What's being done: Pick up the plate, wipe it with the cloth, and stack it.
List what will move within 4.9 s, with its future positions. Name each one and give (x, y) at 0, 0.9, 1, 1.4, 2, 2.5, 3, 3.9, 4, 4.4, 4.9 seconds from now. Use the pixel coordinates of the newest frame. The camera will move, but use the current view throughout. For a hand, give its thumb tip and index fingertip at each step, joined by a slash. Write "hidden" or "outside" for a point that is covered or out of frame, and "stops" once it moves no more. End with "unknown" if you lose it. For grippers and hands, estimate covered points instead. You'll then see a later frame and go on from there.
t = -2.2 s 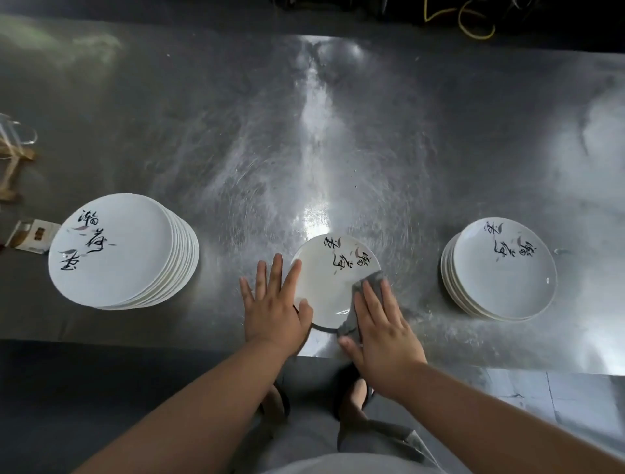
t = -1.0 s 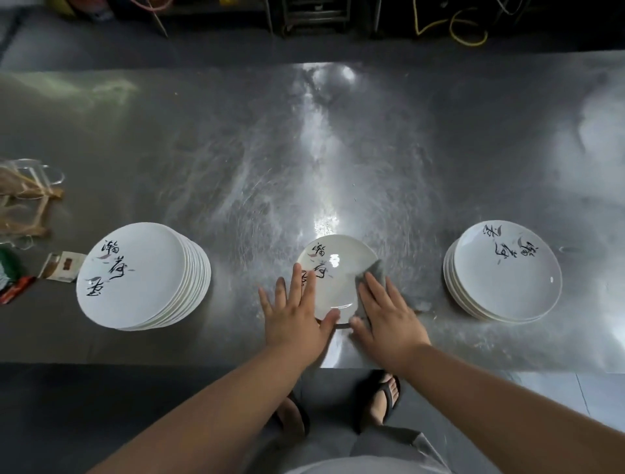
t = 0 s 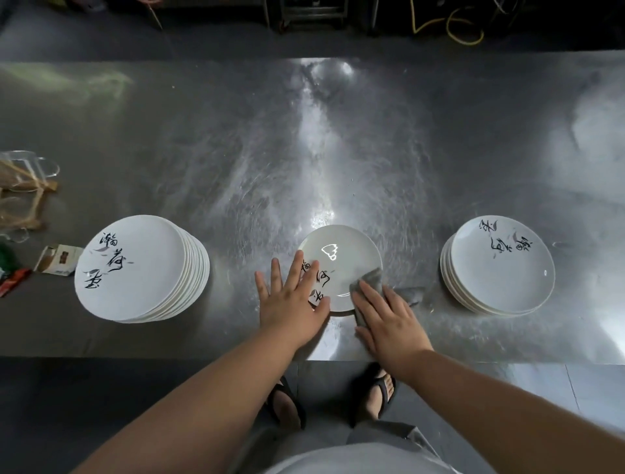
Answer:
white plate with black calligraphy: (339, 268) (334, 272) (334, 274) (340, 273) (336, 268) (340, 257) (358, 270) (346, 242) (358, 241) (374, 206) (377, 205)
gray cloth: (379, 295) (395, 284) (395, 289) (346, 267) (366, 242) (370, 246) (350, 220) (375, 234) (381, 202) (399, 216) (412, 181)
left hand: (327, 293)/(313, 258) (288, 251)/(291, 254) (295, 263)/(295, 253) (302, 266)/(308, 258) (299, 255)/(303, 246) (302, 246)/(306, 238) (320, 244)/(325, 238) (296, 231)/(298, 221) (304, 229)/(307, 217) (316, 207)/(317, 193) (312, 187)/(335, 185)
right hand: (359, 327)/(357, 295) (380, 245)/(378, 264) (377, 264)/(383, 269) (310, 332)/(314, 271) (333, 289)/(343, 236) (344, 292)/(359, 239) (349, 210)/(346, 186) (367, 245)/(387, 193) (376, 217)/(386, 167) (400, 211)/(422, 176) (418, 204)/(411, 152)

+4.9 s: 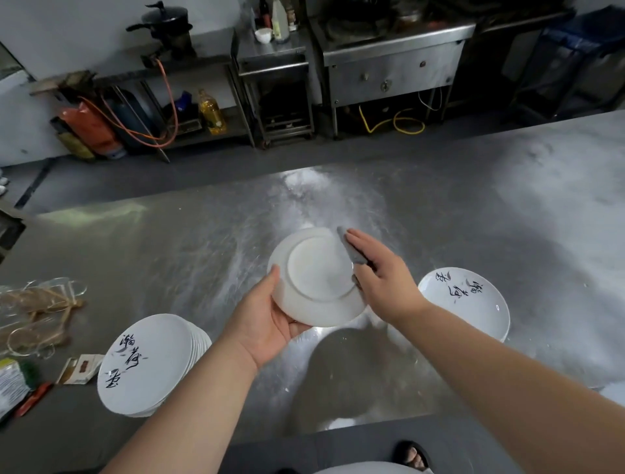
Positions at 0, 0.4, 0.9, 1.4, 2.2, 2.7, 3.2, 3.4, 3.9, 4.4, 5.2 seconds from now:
white plate with black calligraphy: (318, 277) (310, 267) (299, 263) (305, 257) (446, 290) (461, 308) (457, 308) (457, 308) (467, 305) stops
white plate with black calligraphy: (145, 364) (145, 364) (145, 364) (145, 364) (145, 364) (145, 364) (145, 364) (145, 364) (145, 364) (157, 360) (250, 322)
gray cloth: (353, 254) (355, 255) (340, 248) (350, 271) (521, 344) (528, 347) (515, 344) (518, 345) (382, 304) (206, 359) (291, 342)
left hand: (282, 270)/(300, 266) (283, 275)/(299, 267) (282, 262)/(301, 259) (301, 268)/(330, 270) (418, 256)/(428, 277) (428, 290)/(431, 289) (427, 293)/(419, 283) (425, 293)/(417, 283) (299, 285)/(287, 280) (102, 379)/(92, 387) (198, 332)/(186, 345)
right hand: (362, 270)/(348, 235) (341, 270)/(358, 237) (343, 268)/(345, 227) (311, 285)/(332, 265) (498, 287)/(489, 306) (510, 315)/(513, 306) (501, 311)/(513, 302) (499, 311)/(514, 304) (353, 277)/(366, 271) (172, 337)/(190, 330) (281, 317)/(291, 314)

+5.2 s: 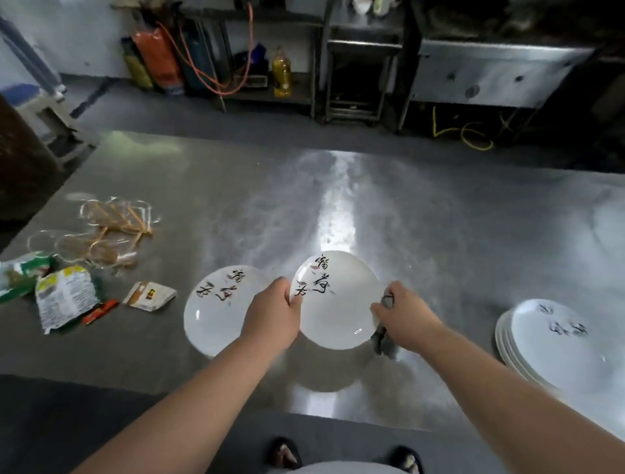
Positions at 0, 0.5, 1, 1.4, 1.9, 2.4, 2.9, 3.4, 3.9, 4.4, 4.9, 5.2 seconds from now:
white plate with black calligraphy: (337, 299) (404, 349) (405, 349) (404, 347) (402, 347) (399, 350) (401, 351) (400, 350) (399, 348) (400, 349) (396, 340) (396, 337)
gray cloth: (383, 331) (458, 380) (417, 339) (405, 343) (415, 346) (443, 340) (440, 329) (428, 313) (440, 324) (444, 328) (419, 315) (435, 346)
left hand: (294, 295)/(284, 304) (373, 346)/(363, 355) (381, 362)/(372, 323) (382, 359)/(368, 321) (376, 360)/(367, 321) (374, 361)/(366, 322) (373, 360)/(367, 320) (374, 360)/(366, 321) (374, 361)/(365, 322) (374, 361)/(364, 322) (375, 347)/(370, 321) (374, 348)/(369, 317)
right hand: (376, 303)/(387, 303) (444, 348)/(450, 342) (390, 377)/(388, 338) (386, 391)/(379, 344) (407, 401)/(393, 355) (430, 390)/(423, 352) (429, 379)/(417, 337) (404, 353)/(403, 313) (415, 349)/(421, 317) (413, 353)/(428, 320) (416, 353)/(409, 312) (412, 381)/(422, 338)

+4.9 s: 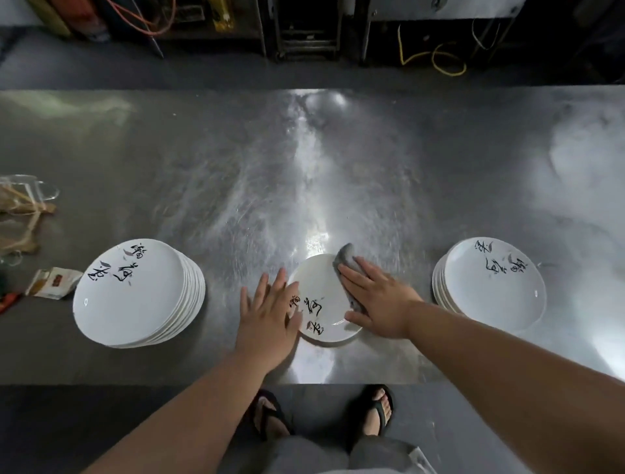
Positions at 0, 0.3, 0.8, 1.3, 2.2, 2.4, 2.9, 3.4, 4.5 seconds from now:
white plate with black calligraphy: (329, 298) (328, 296) (326, 294) (330, 295) (330, 295) (327, 281) (326, 268) (335, 263) (344, 262)
gray cloth: (350, 271) (363, 301) (361, 310) (361, 311) (376, 319) (373, 309) (385, 265) (357, 234) (387, 234)
left hand: (301, 310)/(298, 282) (302, 311)/(299, 278) (311, 314)/(297, 282) (318, 324)/(307, 285) (296, 280)/(298, 299) (265, 256)/(291, 283) (288, 263)/(293, 249) (306, 256)/(313, 242) (312, 246)/(317, 234)
right hand: (344, 311)/(341, 268) (337, 341)/(352, 295) (330, 349)/(350, 304) (331, 358)/(351, 309) (364, 271)/(365, 295) (381, 253)/(368, 279) (375, 259)/(385, 248) (321, 319)/(336, 244) (346, 305)/(364, 228)

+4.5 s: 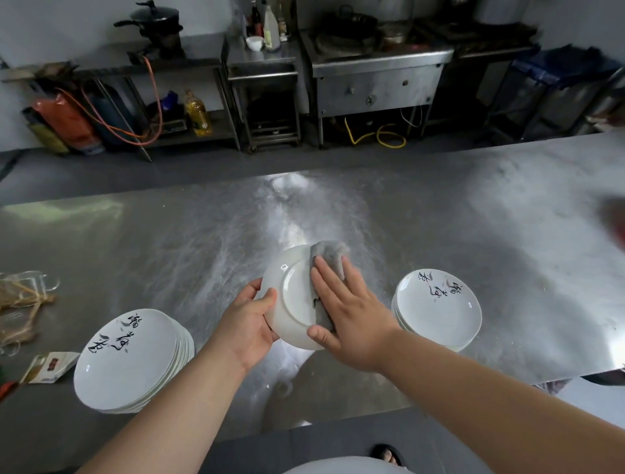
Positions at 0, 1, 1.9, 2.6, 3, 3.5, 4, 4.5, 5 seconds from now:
white plate with black calligraphy: (304, 297) (300, 285) (295, 283) (297, 275) (290, 267) (296, 260) (294, 266) (299, 244) (319, 249)
gray cloth: (329, 270) (307, 234) (324, 243) (325, 248) (337, 251) (339, 236) (334, 235) (351, 233) (363, 257)
left hand: (277, 288)/(280, 278) (263, 275)/(267, 263) (275, 281)/(286, 265) (264, 271)/(278, 257) (262, 274)/(268, 257) (272, 272)/(274, 253) (273, 279)/(281, 258) (288, 264)/(291, 242) (297, 254)/(310, 252)
right hand: (305, 328)/(314, 268) (301, 260)/(302, 223) (319, 270)/(315, 231) (333, 249)/(310, 221) (320, 291)/(326, 244) (325, 255)/(331, 216) (322, 261)/(321, 223) (324, 262)/(341, 222) (327, 296)/(351, 249)

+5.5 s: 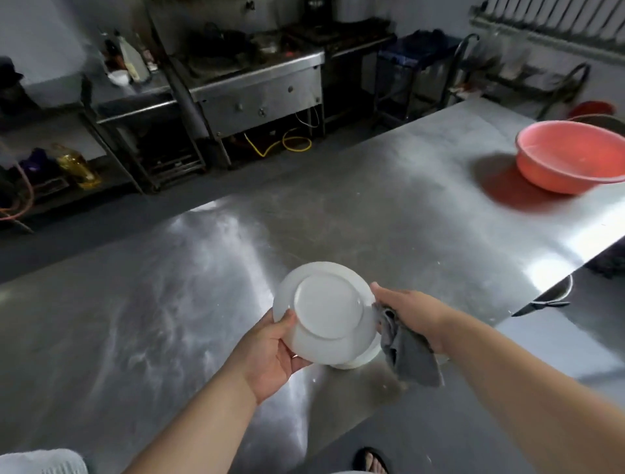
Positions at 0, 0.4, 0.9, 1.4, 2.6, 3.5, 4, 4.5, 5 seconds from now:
white plate with black calligraphy: (326, 313) (343, 289) (345, 321) (346, 318) hidden (349, 316) stops
white plate with black calligraphy: hidden hidden hidden hidden outside (76, 473) (212, 422) (211, 421) (204, 423)
gray cloth: (405, 347) (396, 317) (393, 334) (405, 345) hidden (206, 418) (281, 394) (242, 380) (227, 423)
left hand: (293, 312)/(301, 299) (297, 280)/(318, 288) (307, 320)/(305, 317) (310, 315)/(304, 312) outside (69, 467)/outside (199, 452)/outside (208, 455)/(193, 413) (214, 454)/(192, 412)
right hand: (366, 286)/(366, 313) (385, 264)/(378, 294) (384, 312)/(379, 303) (379, 309)/(384, 297) unknown

